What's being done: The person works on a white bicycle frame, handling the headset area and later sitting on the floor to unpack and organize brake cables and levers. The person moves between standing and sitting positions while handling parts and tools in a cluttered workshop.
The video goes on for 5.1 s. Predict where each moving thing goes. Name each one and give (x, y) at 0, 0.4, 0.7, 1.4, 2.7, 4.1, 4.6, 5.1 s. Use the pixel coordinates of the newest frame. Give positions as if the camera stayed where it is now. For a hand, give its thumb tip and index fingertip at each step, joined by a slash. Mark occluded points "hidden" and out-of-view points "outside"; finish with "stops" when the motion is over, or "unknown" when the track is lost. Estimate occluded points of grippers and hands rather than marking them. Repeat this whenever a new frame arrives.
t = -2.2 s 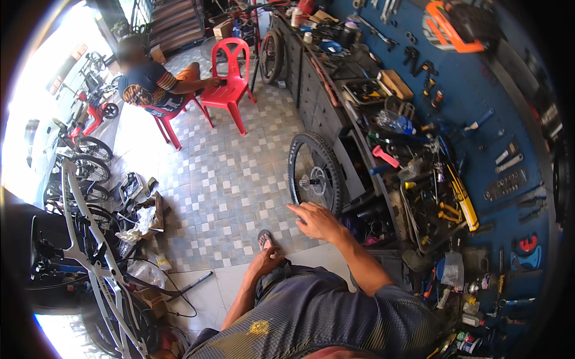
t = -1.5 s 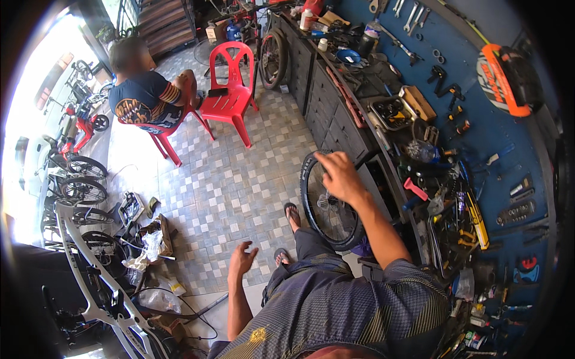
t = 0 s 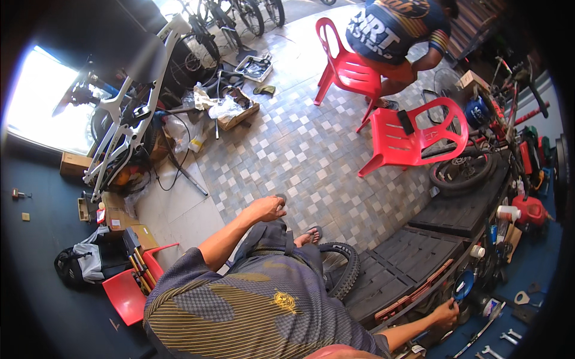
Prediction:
clear plastic bag: (226, 109) (226, 109) (226, 109) (226, 109) (208, 125) (216, 109) (212, 101) (212, 101)
red cable coil with black lever and sleeve: hidden hidden hidden hidden (229, 97) (240, 65) (237, 74) (226, 83)
black brake assembly with coiled hose: hidden hidden hidden hidden (231, 104) (240, 71) (239, 78) (231, 84)
strip of white tape: hidden hidden hidden hidden hidden hidden (230, 74) (221, 84)
left hand: (285, 213)/(283, 206) (261, 197)/(260, 191) (216, 176)/(215, 172) (219, 147)/(218, 146) (208, 117)/(206, 118) (232, 105)/(228, 104) (224, 80)/(230, 82) (225, 84)/(225, 84)
right hand: (453, 298)/(452, 305) (345, 181)/(349, 177) (259, 139)/(259, 129) (251, 124)/(246, 114) (236, 102)/(235, 101) (247, 71)/(244, 69) (241, 78)/(239, 75) (233, 89)/(229, 86)

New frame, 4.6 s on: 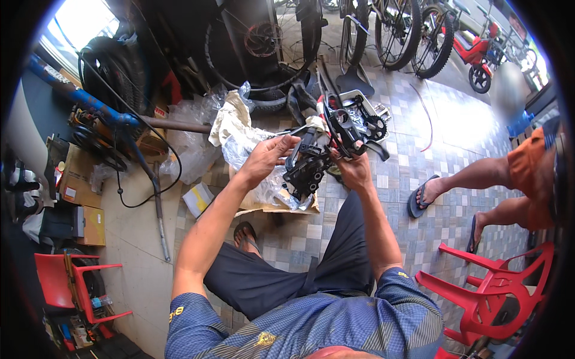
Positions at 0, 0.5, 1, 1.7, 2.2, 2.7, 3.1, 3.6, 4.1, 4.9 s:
red cable coil with black lever and sleeve: (331, 135) (290, 143) (277, 148) (271, 162) (258, 161) (252, 168) (253, 169) (255, 169) (255, 162) (261, 157)
black brake assembly with coiled hose: (328, 148) (300, 155) (285, 164) (294, 173) (306, 168) (302, 162) (300, 160) (302, 159) (303, 158) (309, 157)
strip of white tape: (314, 123) (276, 142) (263, 149) (256, 148) (266, 152) (272, 151) (277, 151) (275, 150) (274, 146) (279, 142)
left hand: (289, 138)/(300, 145) (284, 154)/(285, 147) (262, 146)/(264, 155) (256, 150)/(268, 145) (273, 160)/(282, 140) (284, 164)/(288, 147) (285, 159)/(293, 139) (288, 160)/(295, 147) (282, 154)/(286, 153) (280, 155)/(283, 153)
right hand: (331, 153)/(332, 141) (296, 163)/(295, 149) (286, 172)/(283, 160) (284, 176)/(282, 164) (294, 177)/(289, 173) (299, 174)/(287, 181) (301, 178)/(285, 174) (303, 174)/(286, 170) (295, 174)/(287, 166) (300, 170)/(290, 169)

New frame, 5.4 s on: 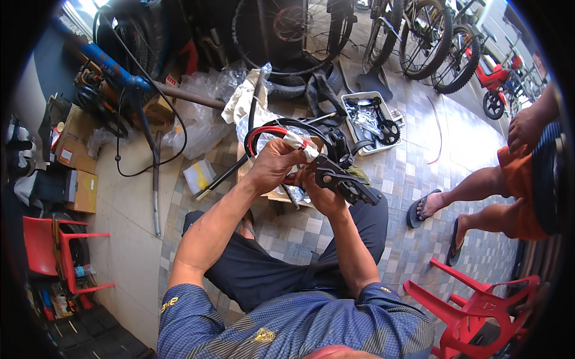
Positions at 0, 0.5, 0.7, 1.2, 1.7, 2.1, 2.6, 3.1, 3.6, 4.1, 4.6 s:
red cable coil with black lever and sleeve: (280, 148) (287, 149) (284, 155) (291, 145) (303, 142) (301, 155) (297, 151) (292, 143) (293, 154) (284, 157) (289, 145)
black brake assembly with coiled hose: (332, 157) (333, 161) (333, 158) (335, 153) (341, 157) (330, 167) (338, 157) (333, 164) (324, 172) (322, 168) (335, 158)
strip of white tape: (294, 140) (296, 140) (296, 138) (305, 131) (301, 133) (285, 135) (304, 128) (292, 130) (286, 141) (281, 138) (299, 132)
left hand: (304, 151)/(311, 146) (304, 150)/(314, 147) (305, 149)/(313, 150) (298, 138)/(304, 134) (294, 138)/(294, 140) (282, 128)/(282, 133) (283, 126)/(285, 139) (284, 128)/(299, 133) (283, 127)/(296, 130) (282, 132)/(292, 134) (302, 144)/(311, 134)
right hand: (305, 174)/(301, 175) (307, 179)/(303, 176) (319, 174)/(307, 168) (322, 167)/(315, 160) (323, 162)/(323, 152) (320, 169)/(310, 160) (325, 167)/(316, 158) (326, 164)/(308, 156) (307, 179)/(303, 161) (296, 171)/(293, 162) (326, 165)/(315, 160)

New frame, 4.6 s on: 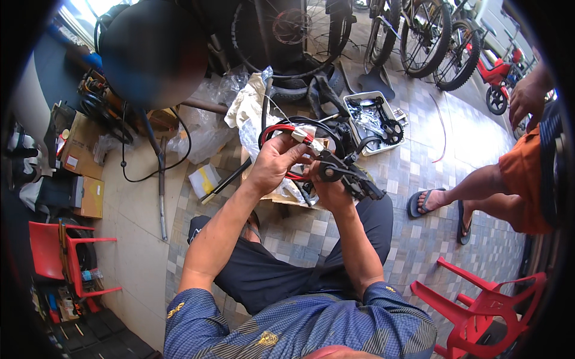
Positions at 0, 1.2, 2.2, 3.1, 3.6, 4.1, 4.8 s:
red cable coil with black lever and sleeve: (290, 148) (308, 179) (312, 154) (308, 163) (303, 156) (290, 160) (288, 169)
black brake assembly with coiled hose: (336, 160) (341, 175) (352, 169) (328, 183) (345, 171) (340, 162) (342, 168)
strip of white tape: (299, 135) (204, 105) hidden hidden hidden hidden hidden
left hand: (302, 146)/(311, 137) (200, 100)/(206, 113) (318, 159)/(316, 148) (304, 149)/(299, 153) (294, 136)/(294, 141) (311, 153)/(320, 131) (316, 161)/(319, 159)
right hand: (327, 167)/(317, 162) (334, 180)/(332, 179) (344, 173)/(335, 160) (327, 183)/(322, 167) (329, 171)/(325, 163) (328, 166)/(311, 162) (334, 165)/(323, 167)

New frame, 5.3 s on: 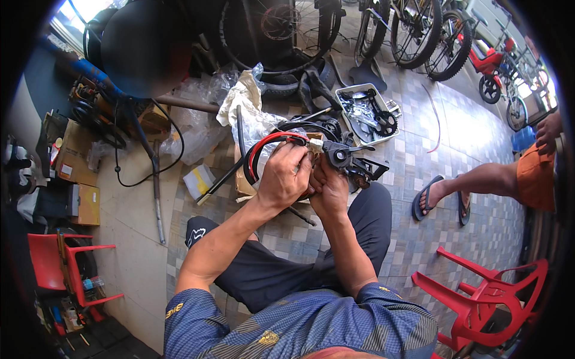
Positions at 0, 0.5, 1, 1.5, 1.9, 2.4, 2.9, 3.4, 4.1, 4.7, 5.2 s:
red cable coil with black lever and sleeve: (279, 159) (290, 153) (285, 151) (290, 165) (299, 181) (311, 159) (312, 155) (309, 167) (290, 167) (292, 161) (288, 160)
black brake assembly with coiled hose: (337, 159) (343, 156) (334, 158) (338, 159) (344, 169) (358, 153) (361, 151) (340, 153) (329, 153) (332, 144) (331, 138)
left hand: (308, 157)/(308, 154) (307, 153)/(296, 152) (305, 155)/(301, 148) (293, 147)/(295, 140) (235, 104)/(230, 109) (240, 124)/(252, 118) (281, 129)/(283, 112) (304, 151)/(312, 123) (287, 127)/(291, 112) (265, 121)/(274, 108) (278, 133)/(275, 111)
right hand: (326, 154)/(319, 161) (325, 152)/(319, 161) (313, 158)/(306, 166) (314, 163)/(309, 169) (333, 168)/(323, 171) (361, 153)/(350, 161) (354, 150)/(344, 159) (318, 160)/(315, 162) (336, 138)/(316, 142) (326, 147)/(324, 137) (320, 138)/(318, 131)

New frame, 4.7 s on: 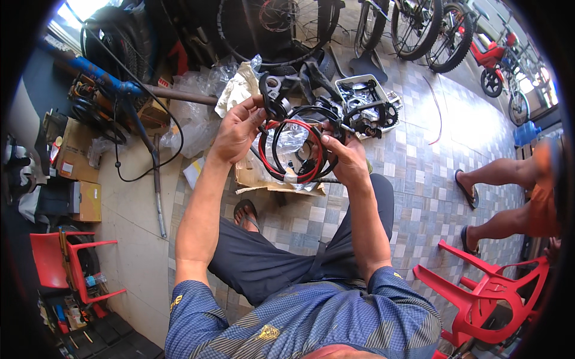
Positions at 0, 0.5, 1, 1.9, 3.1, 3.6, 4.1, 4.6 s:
red cable coil with black lever and sleeve: (290, 151) (286, 150) (276, 143) (292, 140) (277, 160) (277, 168) (277, 147) (261, 133)
black brake assembly with coiled hose: (331, 133) (329, 127) (322, 118) (360, 106) (348, 112) (353, 113) (384, 114) (315, 154)
left hand: (262, 110)/(271, 98) (275, 122)/(273, 100) (269, 122)/(266, 112) (266, 149)/(269, 140) (300, 162)/(294, 129) (287, 173)/(288, 147) (277, 125)/(263, 131) (241, 122)/(246, 112)
right hand: (324, 136)/(323, 126) (318, 127)/(316, 120) (310, 120)/(306, 119) (392, 109)/(368, 101) (383, 117)/(348, 108) (393, 114)/(369, 108) (407, 121)/(390, 111) (334, 144)/(319, 149)

